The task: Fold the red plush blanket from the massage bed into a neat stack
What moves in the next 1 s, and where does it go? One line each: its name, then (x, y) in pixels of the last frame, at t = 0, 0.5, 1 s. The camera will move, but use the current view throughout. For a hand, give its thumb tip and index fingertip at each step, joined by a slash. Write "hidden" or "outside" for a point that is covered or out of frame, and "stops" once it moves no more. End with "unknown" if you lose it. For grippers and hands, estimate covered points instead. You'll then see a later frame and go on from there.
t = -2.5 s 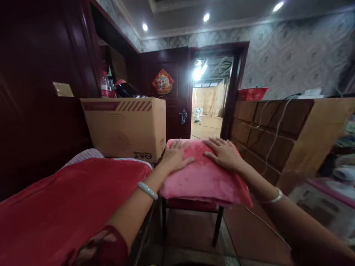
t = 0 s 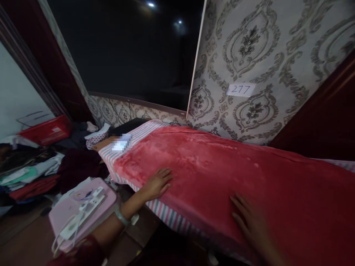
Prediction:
red plush blanket: (244, 185) (250, 199) (247, 200)
left hand: (170, 184)/(174, 176) (139, 184)/(149, 173) (128, 179)/(138, 169)
right hand: (236, 213)/(231, 197) (228, 237)/(219, 218) (237, 237)/(227, 219)

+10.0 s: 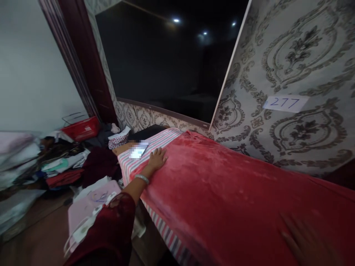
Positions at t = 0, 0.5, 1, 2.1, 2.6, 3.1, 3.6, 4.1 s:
red plush blanket: (255, 207) (261, 219) (266, 221) (270, 227) (270, 227) (255, 213) (254, 211) (254, 210)
left hand: (166, 157)/(165, 150) (145, 164)/(144, 163) (146, 164)/(143, 159) (174, 152)/(175, 148) (175, 151)/(178, 150) (203, 165)/(202, 166) (203, 159)/(201, 162) (204, 159)/(203, 162)

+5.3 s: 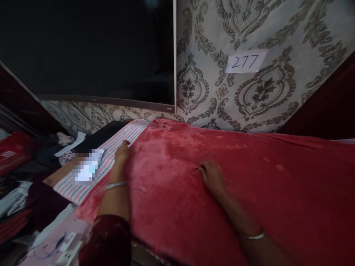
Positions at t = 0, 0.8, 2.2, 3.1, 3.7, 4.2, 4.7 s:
red plush blanket: (239, 192) (240, 193) (234, 190) (228, 192) (231, 195) (237, 194) (236, 192)
left hand: (133, 148)/(130, 144) (133, 150)/(137, 145) (130, 147)/(129, 149) (183, 158)/(182, 162) (184, 158)/(181, 161) (185, 159)/(180, 162) (186, 165)/(180, 163)
right hand: (200, 167)/(198, 168) (202, 166)/(200, 168) (197, 168)/(196, 169) (200, 159)/(199, 158) (254, 176)/(251, 175) (266, 172)/(258, 172) (250, 179)/(251, 176)

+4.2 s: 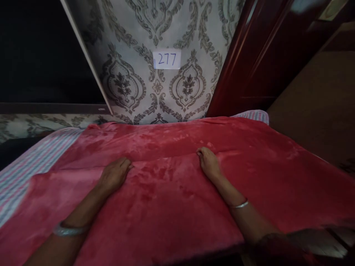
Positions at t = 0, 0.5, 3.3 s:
left hand: (132, 165)/(129, 170) (133, 171)/(127, 171) (102, 167)/(99, 157)
right hand: (199, 153)/(195, 154) (190, 162)/(192, 159) (187, 149)/(185, 140)

